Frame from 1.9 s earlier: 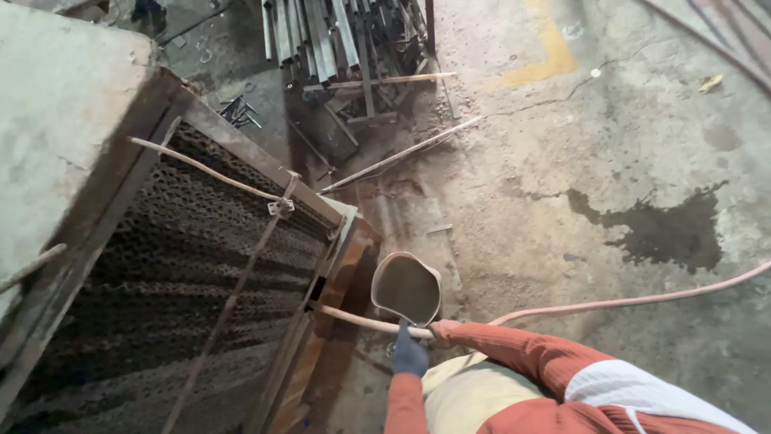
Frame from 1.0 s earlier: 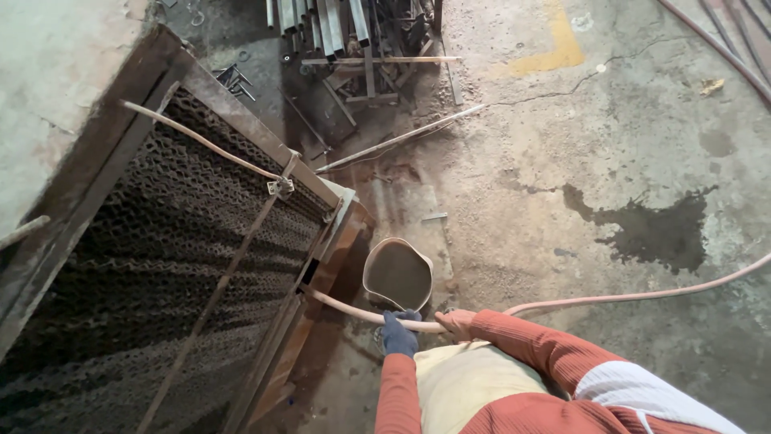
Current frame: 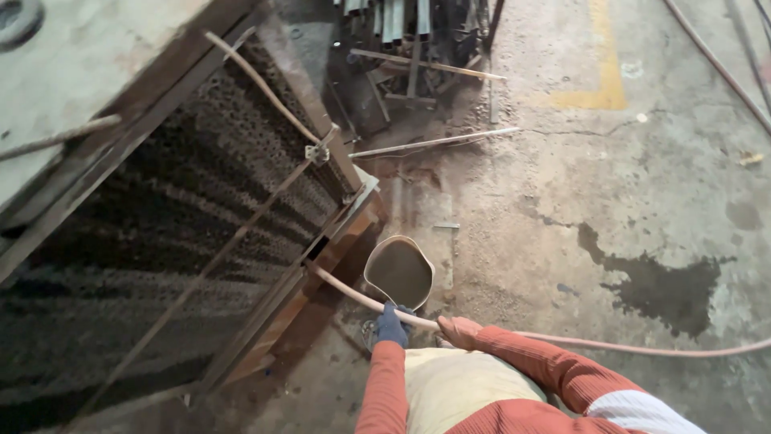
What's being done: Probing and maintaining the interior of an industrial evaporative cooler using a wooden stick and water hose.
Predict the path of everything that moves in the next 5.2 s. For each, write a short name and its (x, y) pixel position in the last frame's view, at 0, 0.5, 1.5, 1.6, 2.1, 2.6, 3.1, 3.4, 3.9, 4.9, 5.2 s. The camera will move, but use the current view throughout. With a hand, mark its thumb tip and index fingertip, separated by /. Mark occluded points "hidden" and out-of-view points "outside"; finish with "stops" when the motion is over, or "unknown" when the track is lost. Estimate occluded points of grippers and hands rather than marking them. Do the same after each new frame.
pink water hose: (422, 323) (421, 312) (412, 283) (412, 282) (414, 278) stops
left hand: (387, 301)/(394, 304) (381, 306)/(392, 309) (372, 394)/(379, 401) (368, 390)/(371, 395) (375, 385)/(374, 392) (378, 383)/(378, 388) (379, 382)/(379, 386) (379, 386)/(380, 391) (375, 384)/(371, 391) (378, 386)/(379, 390) (378, 386)/(381, 391)
right hand: (437, 335)/(443, 327) (441, 324)/(445, 314) (430, 292)/(435, 285) (431, 292)/(436, 285) stops

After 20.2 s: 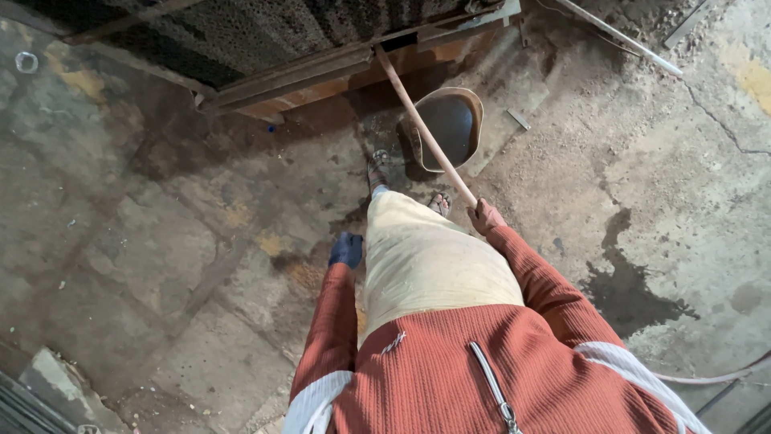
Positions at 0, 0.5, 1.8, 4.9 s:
pink water hose: (464, 190) (463, 192) (465, 199) (453, 226)
left hand: (361, 234)/(354, 237) (360, 236)/(354, 239) (461, 178)/(463, 188) (441, 185)/(444, 196)

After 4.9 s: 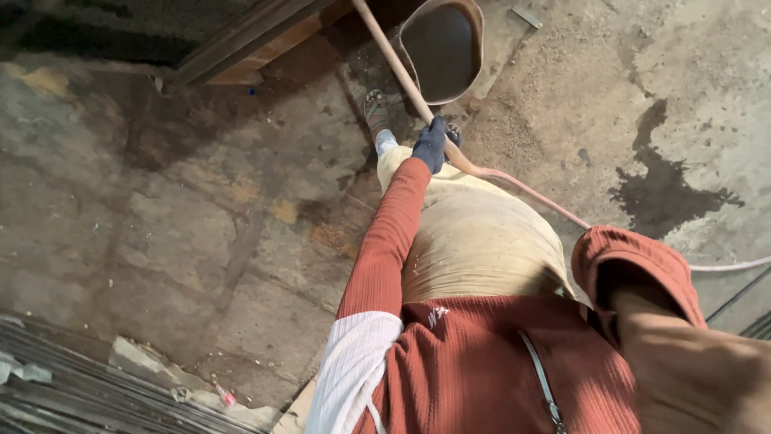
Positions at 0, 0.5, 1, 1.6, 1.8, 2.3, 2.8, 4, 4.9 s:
pink water hose: (460, 160) (454, 162) (457, 163) (455, 164) (464, 164) (470, 163) (464, 159) (459, 139) (462, 144)
thin white plastic strip: hidden hidden hidden (554, 200) (548, 167) hidden hidden (530, 142) (536, 131)
left hand: (439, 116)/(445, 128) (433, 118)/(440, 126) (435, 120)/(441, 130) (439, 120)/(449, 128) (445, 120)/(452, 128) (450, 120)/(456, 128) (442, 114)/(450, 124) (433, 86)/(440, 98) (428, 78)/(438, 93)

